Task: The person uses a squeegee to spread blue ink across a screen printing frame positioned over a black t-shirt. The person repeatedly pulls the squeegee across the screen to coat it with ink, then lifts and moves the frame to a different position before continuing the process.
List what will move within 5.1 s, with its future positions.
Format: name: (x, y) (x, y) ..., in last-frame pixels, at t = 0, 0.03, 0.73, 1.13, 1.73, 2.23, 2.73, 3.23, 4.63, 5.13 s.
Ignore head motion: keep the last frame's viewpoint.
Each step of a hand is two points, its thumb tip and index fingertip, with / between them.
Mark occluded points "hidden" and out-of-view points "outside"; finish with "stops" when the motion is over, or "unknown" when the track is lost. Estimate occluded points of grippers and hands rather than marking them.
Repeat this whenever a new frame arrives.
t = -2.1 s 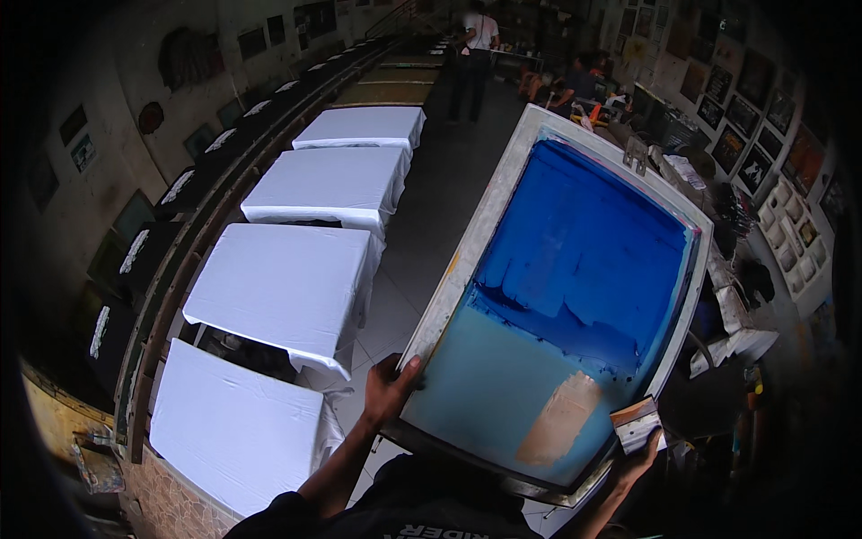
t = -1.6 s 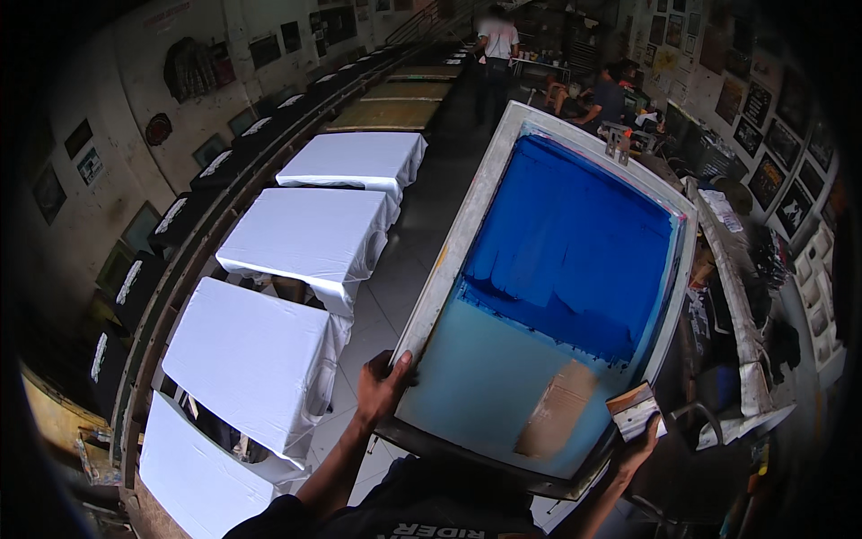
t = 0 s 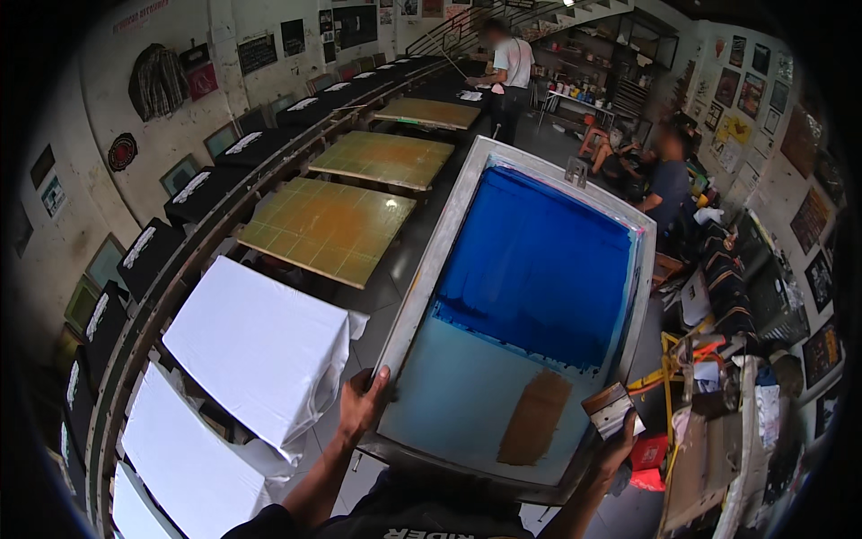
blue screen printing frame: (519, 323) (521, 316) (487, 219) (459, 180) (444, 148) (418, 142) (396, 145) (395, 145) (405, 144) (407, 144)
small metal-handled squeegee: (613, 411) (614, 402) (583, 269) (559, 225) (516, 163) (476, 137) (443, 131) (441, 135) (441, 129) (440, 128)
left hand: (386, 371)/(381, 395) (390, 361)/(385, 386) (403, 258)/(403, 287) (391, 217)/(393, 244) (402, 182)/(406, 208) (406, 179)/(417, 200) (397, 184)/(402, 205) (395, 185)/(396, 202) (383, 196)/(399, 217) (384, 192)/(398, 214)
right hand: (634, 417)/(628, 404) (635, 407)/(629, 395) (597, 259)/(595, 258) (571, 216)/(566, 217) (524, 154)/(521, 157) (480, 128)/(476, 133) (447, 121)/(444, 126) stops

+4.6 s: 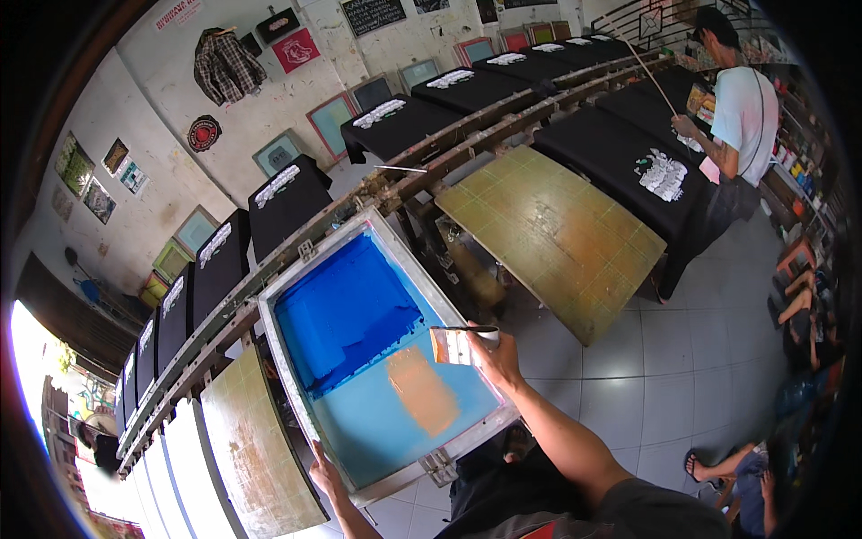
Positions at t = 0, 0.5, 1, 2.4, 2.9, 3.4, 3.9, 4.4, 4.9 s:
blue screen printing frame: (381, 357) (384, 358) (383, 361) (379, 356) (366, 363) stops

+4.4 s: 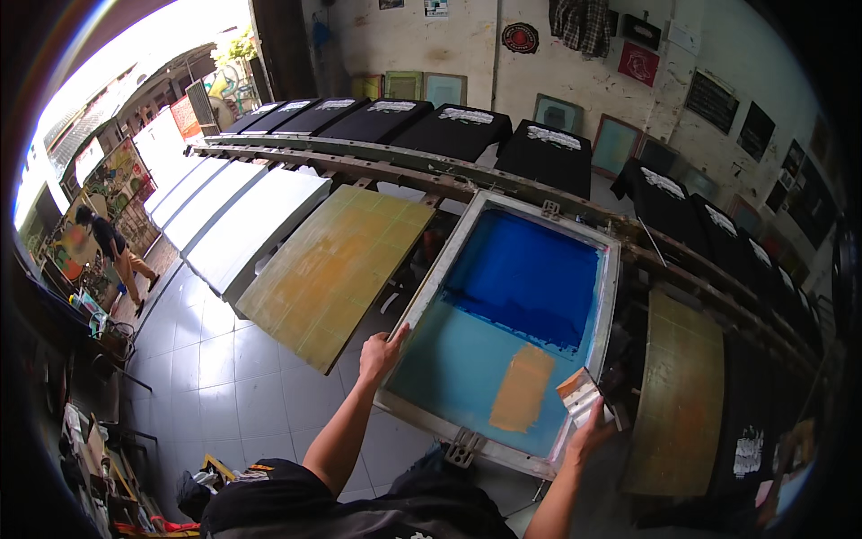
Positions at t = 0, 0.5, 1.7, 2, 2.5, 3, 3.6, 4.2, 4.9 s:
blue screen printing frame: (506, 327) (508, 326) (516, 327) (523, 327) (527, 338) (515, 334) (621, 401) outside (755, 481)
small metal-handled squeegee: (583, 399) (581, 397) (579, 400) (578, 399) (572, 392) (578, 384) (633, 490) outside hidden
left hand: (407, 325)/(391, 350) (406, 325)/(390, 349) (402, 325)/(389, 335) (396, 325)/(387, 330) (398, 324)/(386, 329) (397, 311)/(388, 326) (475, 353)/(467, 349) (644, 479)/(615, 491) (719, 456)/(700, 471)
right hand: (604, 399)/(603, 396) (602, 400)/(602, 397) (592, 400)/(598, 393) (592, 399)/(597, 393) (583, 391)/(594, 390) (592, 385)/(592, 384) (647, 501)/(645, 490) unknown

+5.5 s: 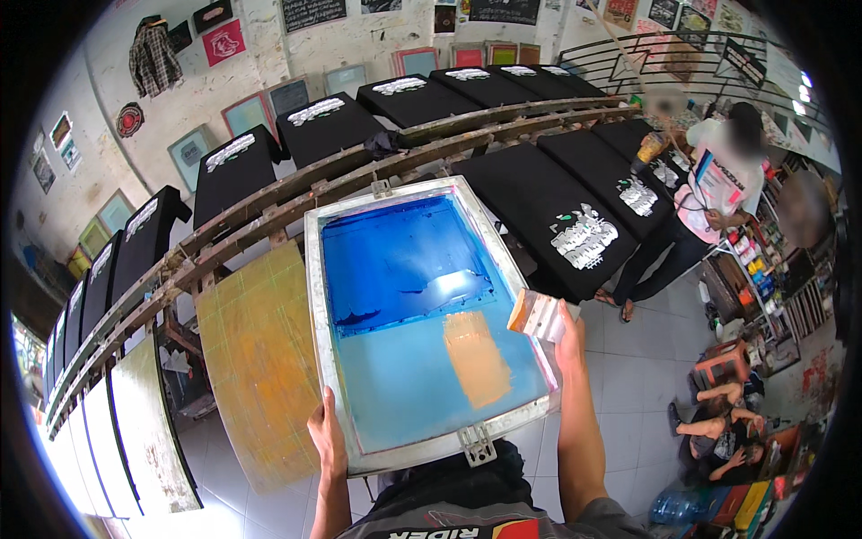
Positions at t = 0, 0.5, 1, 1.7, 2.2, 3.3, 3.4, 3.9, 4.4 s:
blue screen printing frame: (423, 321) (448, 288) (453, 286) (439, 294) stops
small metal-handled squeegee: (541, 317) (543, 267) (541, 268) (501, 279) (486, 296) (496, 320) (506, 322) (498, 287) (495, 325)
left hand: (327, 389)/(330, 420) (376, 376)/(383, 408) (389, 378)/(392, 401) (393, 375)/(396, 385) stops
right hand: (564, 303)/(553, 305) (561, 250)/(552, 255) (559, 251)/(548, 257) (508, 284)/(505, 272) (494, 303)/(492, 290) (506, 314)/(497, 315) (516, 317)/(508, 321) (504, 280)/(496, 282) (506, 329)/(503, 317)

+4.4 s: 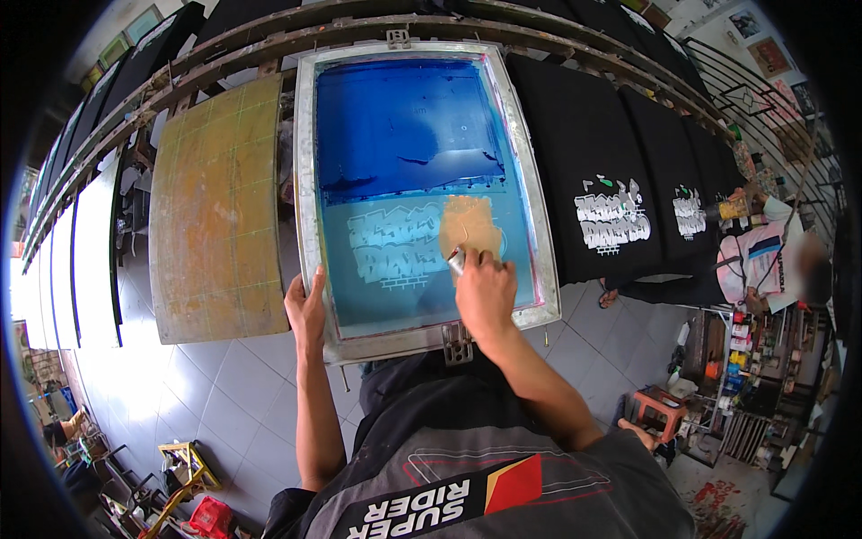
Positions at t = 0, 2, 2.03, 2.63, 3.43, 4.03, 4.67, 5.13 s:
blue screen printing frame: (418, 195) (419, 200) (419, 201) (425, 196) (436, 199) (387, 230) (271, 383) (372, 383)
small metal-handled squeegee: (461, 260) (483, 288) (482, 282) (523, 223) (543, 196) (502, 222) (343, 385) (477, 389)
left hand: (320, 267)/(322, 273) (321, 274)/(323, 282) (321, 274)/(323, 282) (320, 266)/(311, 273) (308, 257)/(298, 294) (251, 365)/(270, 360) (285, 490)/(269, 483) (282, 477)/(299, 457)
right hand: (471, 271)/(475, 256) (487, 300)/(482, 289) (484, 299)/(481, 287) (521, 225)/(526, 217) (566, 183)/(546, 188) (524, 211)/(503, 191) (353, 405)/(337, 298) (499, 390)/(491, 333)

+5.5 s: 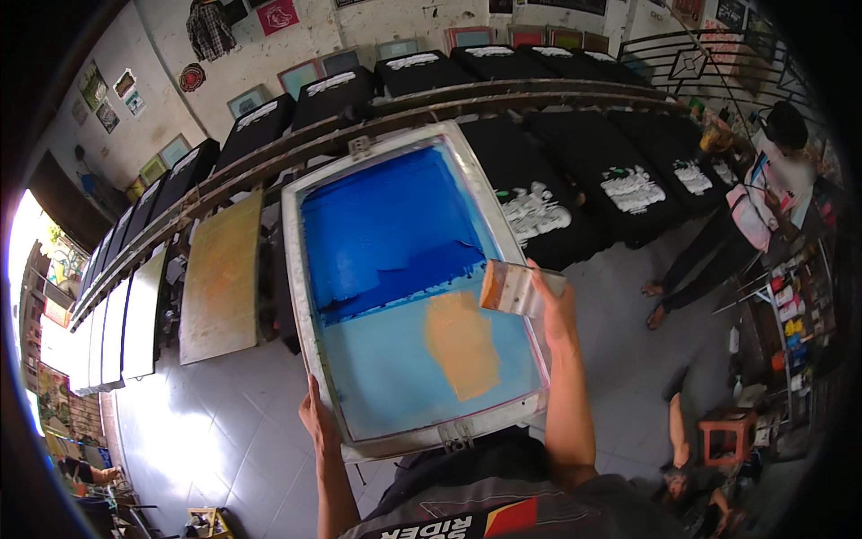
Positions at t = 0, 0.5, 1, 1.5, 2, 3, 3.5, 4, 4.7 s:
blue screen printing frame: (415, 290) (515, 234) (504, 199) (505, 193) (506, 194) (508, 197) (503, 209) stops
small metal-handled squeegee: (519, 290) (602, 232) (584, 187) (578, 190) (577, 192) (577, 191) (547, 201) (559, 229) (551, 214)
left hand: (310, 376)/(333, 394) (427, 299)/(428, 315) (439, 255)/(440, 267) (442, 254)/(442, 268) (442, 252)/(437, 260) (436, 252)/(436, 261) (439, 246)/(442, 256) stops
right hand: (534, 271)/(531, 262) (619, 217)/(610, 220) (595, 172)/(588, 178) (589, 177)/(584, 184) (590, 180)/(583, 184) (590, 178)/(582, 183) (556, 204)/(548, 193) (563, 233)/(559, 226) (560, 211)/(551, 206)

